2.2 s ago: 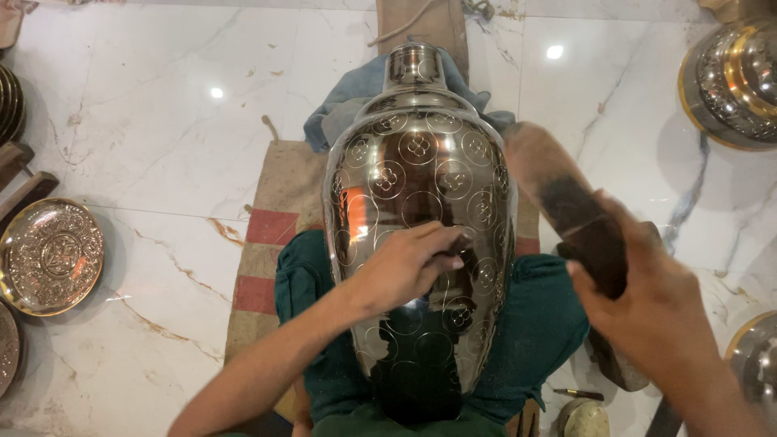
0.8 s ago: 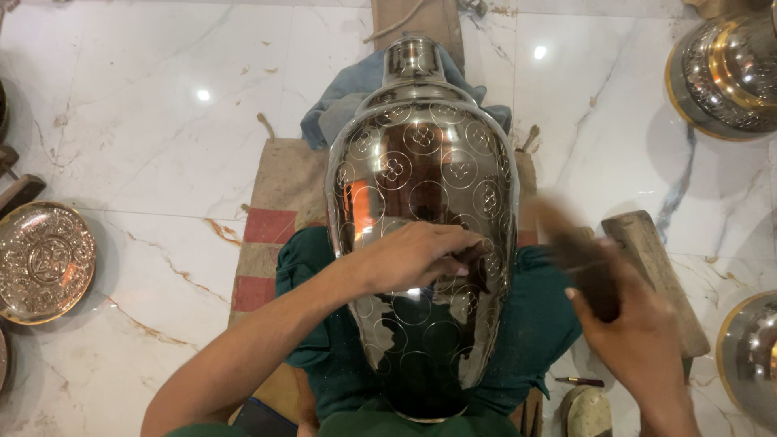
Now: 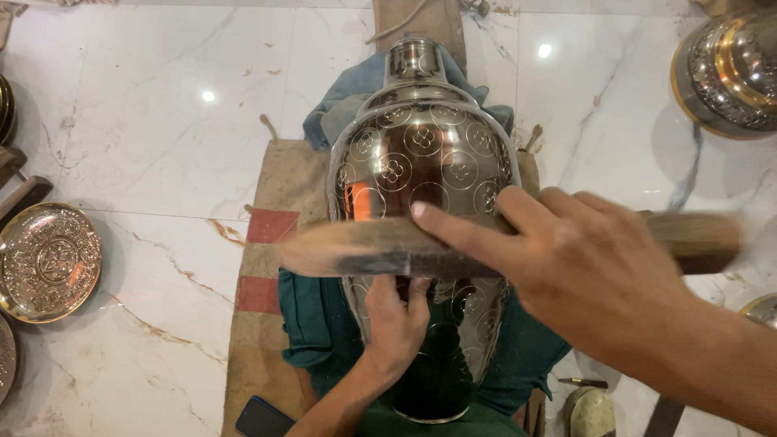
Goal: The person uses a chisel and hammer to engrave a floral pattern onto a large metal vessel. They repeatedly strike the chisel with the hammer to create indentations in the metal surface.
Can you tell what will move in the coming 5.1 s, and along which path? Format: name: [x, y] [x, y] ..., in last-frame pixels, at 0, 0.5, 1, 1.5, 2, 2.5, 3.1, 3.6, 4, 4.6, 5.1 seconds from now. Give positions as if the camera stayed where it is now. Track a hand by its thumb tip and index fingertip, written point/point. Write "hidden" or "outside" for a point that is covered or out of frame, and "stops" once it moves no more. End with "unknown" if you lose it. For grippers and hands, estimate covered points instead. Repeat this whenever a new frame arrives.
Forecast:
wooden striking stick (mallet): [510, 245] [591, 240] [574, 234] [575, 271] [637, 342] [544, 317] [623, 260] [562, 230] [526, 270] [596, 243] [583, 240]
small metal chisel: [403, 286] [413, 258] [423, 255] [473, 251] [497, 290] [484, 251] [468, 245] [418, 248] [416, 253] [412, 260] [413, 270]
left hand: [423, 275]/[414, 264] [432, 261]/[417, 244] [439, 260]/[429, 239] [467, 275]/[483, 243] [473, 300]/[506, 281] [472, 270]/[505, 246] [458, 265]/[478, 233] [432, 257]/[423, 241] [412, 280]/[410, 265] [434, 258]/[415, 248] [432, 259]/[422, 255]
right hand: [516, 258]/[426, 210] [571, 243]/[501, 193] [557, 235]/[496, 196] [584, 300]/[577, 240] [574, 335]/[622, 328] [543, 344]/[560, 292] [584, 286]/[639, 240] [584, 253]/[503, 200] [518, 277]/[432, 241] [597, 248]/[528, 207] [571, 233]/[487, 199]

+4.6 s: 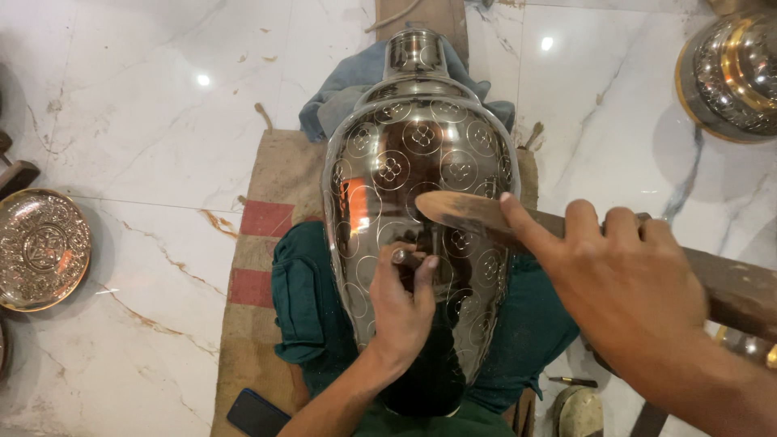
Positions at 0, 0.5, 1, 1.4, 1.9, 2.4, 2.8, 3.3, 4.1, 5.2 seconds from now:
wooden striking stick (mallet): [595, 249] [583, 247] [576, 232] [597, 273] [557, 335] [574, 315] [590, 337] [584, 338] [543, 278] [569, 141]
small metal chisel: [408, 260] [409, 269] [446, 238] [478, 247] [494, 289] [493, 265] [500, 284] [329, 156] [421, 154] [404, 165]
left hand: [430, 258]/[411, 248] [428, 259]/[418, 255] [450, 259]/[451, 236] [470, 271]/[481, 240] [472, 302]/[507, 291] [479, 288]/[514, 250] [479, 298]/[513, 280] [346, 161]/[337, 137] [443, 178]/[437, 134] [426, 173]/[411, 166]
right hand: [596, 253]/[527, 209] [571, 239]/[487, 202] [574, 259]/[575, 170] [569, 293]/[615, 249] [535, 344]/[579, 325] [523, 327]/[564, 299] [556, 338]/[589, 330] [534, 327]/[569, 307] [523, 311]/[575, 260] [567, 151]/[501, 89]

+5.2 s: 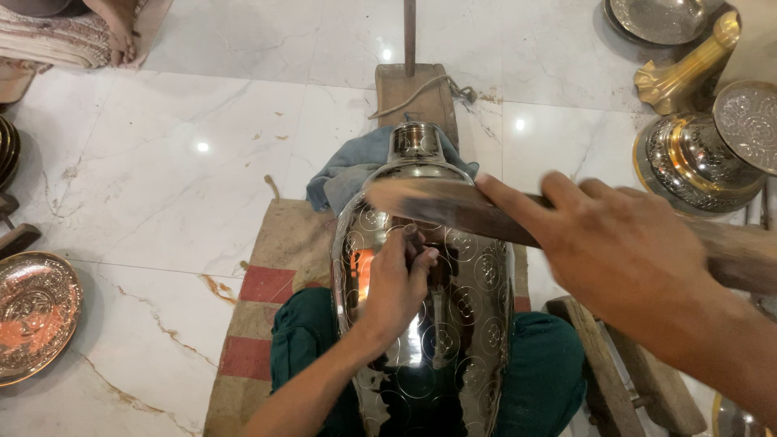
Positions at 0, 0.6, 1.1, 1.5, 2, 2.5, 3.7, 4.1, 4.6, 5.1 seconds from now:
wooden striking stick (mallet): [559, 228] [553, 226] [577, 306] [550, 327] [639, 308] [577, 264] [562, 223] [547, 193] [569, 222] [613, 252]
small metal chisel: [413, 242] [440, 233] [469, 239] [476, 231] [487, 247] [466, 232] [400, 243] [399, 243] [425, 234] [467, 245]
left hand: [432, 249]/[418, 242] [452, 249]/[451, 224] [466, 252]/[489, 230] [469, 257]/[486, 219] [471, 266]/[497, 245] [455, 250]/[471, 236] [422, 245]/[407, 239] [420, 247]/[407, 247] [441, 244]/[432, 233] [459, 262]/[476, 238]
right hand: [557, 236]/[498, 184] [569, 257]/[544, 189] [561, 334]/[599, 285] [532, 357]/[574, 309] [588, 304]/[654, 279] [579, 287]/[571, 231] [540, 229]/[482, 178] [514, 202]/[435, 164] [561, 227]/[510, 191] [565, 273]/[610, 243]

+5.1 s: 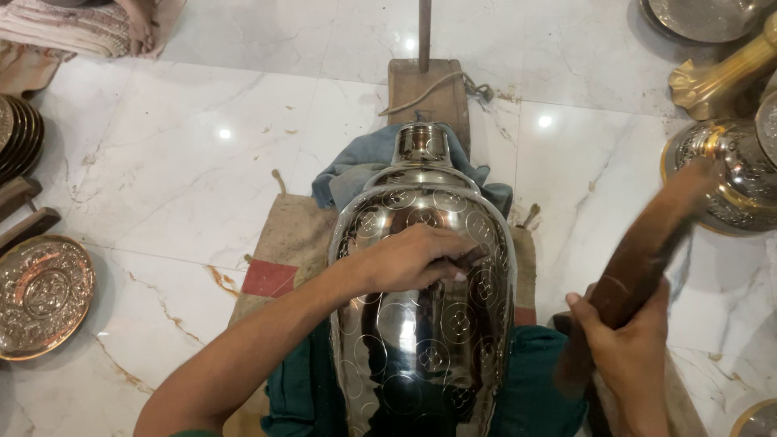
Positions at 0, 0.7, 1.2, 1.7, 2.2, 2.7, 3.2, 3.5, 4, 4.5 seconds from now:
wooden striking stick (mallet): [631, 274] [577, 300] [585, 295] [550, 232] [522, 251] [599, 253] [522, 236] [592, 271] [590, 328] [574, 366]
small metal chisel: [470, 257] [466, 254] [468, 259] [421, 258] [399, 284] [407, 263] [418, 258] [443, 257] [485, 285] [480, 263]
left hand: [459, 275]/[480, 250] [459, 277]/[476, 249] [457, 276]/[478, 253] [435, 271]/[430, 242] [424, 279]/[414, 269] [427, 267]/[414, 251] [435, 271]/[427, 253] [453, 278]/[454, 249] [470, 307]/[496, 290] [477, 287]/[499, 272]
right hand: [575, 293]/[629, 263] [563, 323]/[584, 272] [570, 314]/[593, 260] [563, 258]/[536, 183] [504, 263]/[442, 223] [571, 275]/[487, 202] [528, 265]/[493, 192] [588, 285]/[547, 222] [556, 352]/[596, 329] [548, 377]/[619, 345]

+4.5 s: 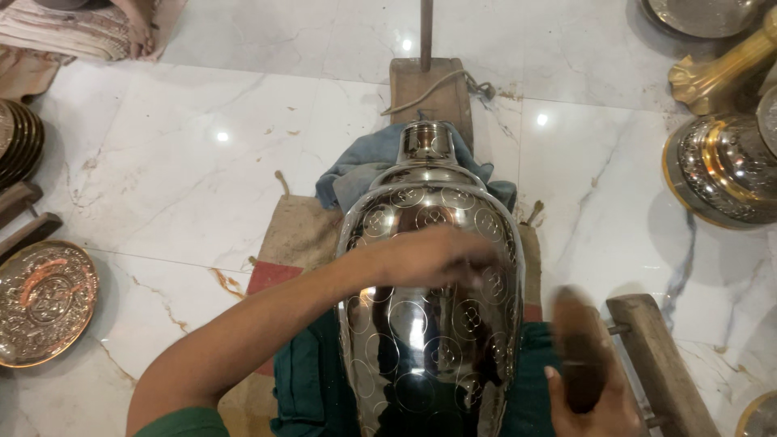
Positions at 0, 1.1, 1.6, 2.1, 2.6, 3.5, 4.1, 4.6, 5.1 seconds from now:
wooden striking stick (mallet): [580, 358] [590, 229] [559, 223] [470, 263] [554, 313] [570, 272] [576, 237] [576, 236] [551, 233]
small metal chisel: [486, 257] [448, 240] [408, 254] [399, 292] [328, 258] [409, 256] [412, 263] [420, 256] [450, 246]
left hand: [484, 282]/[505, 266] [453, 263]/[452, 242] [426, 265]/[418, 254] [420, 278]/[414, 266] [340, 254]/[333, 251] [435, 260]/[414, 244] [437, 262]/[419, 265] [437, 261]/[428, 253] [460, 264]/[460, 244]
right hand: [555, 370]/[624, 336] [569, 259]/[596, 184] [543, 224]/[465, 182] [491, 273]/[400, 223] [546, 338]/[555, 274] [544, 293]/[588, 227] [529, 270]/[454, 178] [551, 247]/[511, 186] [569, 281]/[543, 214]

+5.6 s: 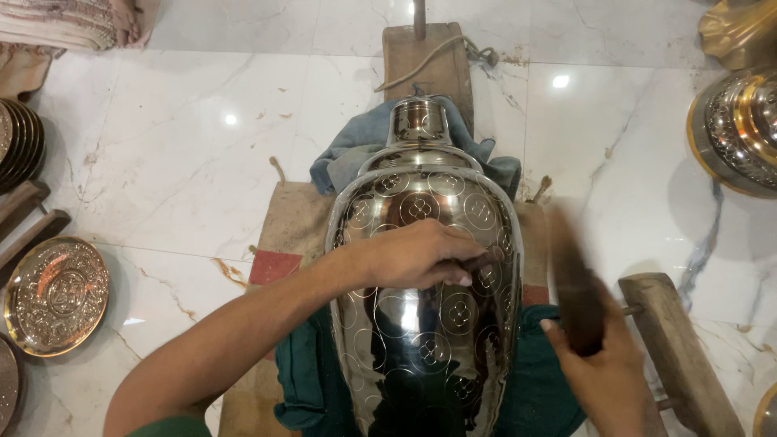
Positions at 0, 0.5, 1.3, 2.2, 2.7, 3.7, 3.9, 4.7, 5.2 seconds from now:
wooden striking stick (mallet): [577, 297] [605, 338] [682, 355] [456, 277] [610, 327] [609, 341] [597, 321] [481, 265] [483, 262]
small metal chisel: [480, 261] [431, 202] [450, 288] [381, 290] [421, 253] [460, 291] [455, 279] [389, 294] [377, 293]
left hand: [469, 284]/[482, 268] [449, 221]/[457, 194] [438, 313]/[467, 280] [404, 292]/[391, 284] [436, 275]/[437, 243] [444, 316]/[477, 295] [443, 302]/[465, 279] [411, 292]/[398, 278] [402, 291]/[387, 283]
right hand: [547, 321]/[597, 285] [556, 367]/[601, 344] [593, 373]/[670, 345] [493, 294]/[426, 229] [601, 373]/[653, 295] [611, 368]/[672, 317] [607, 343]/[642, 284] [505, 268]/[423, 208] [508, 279]/[425, 218]

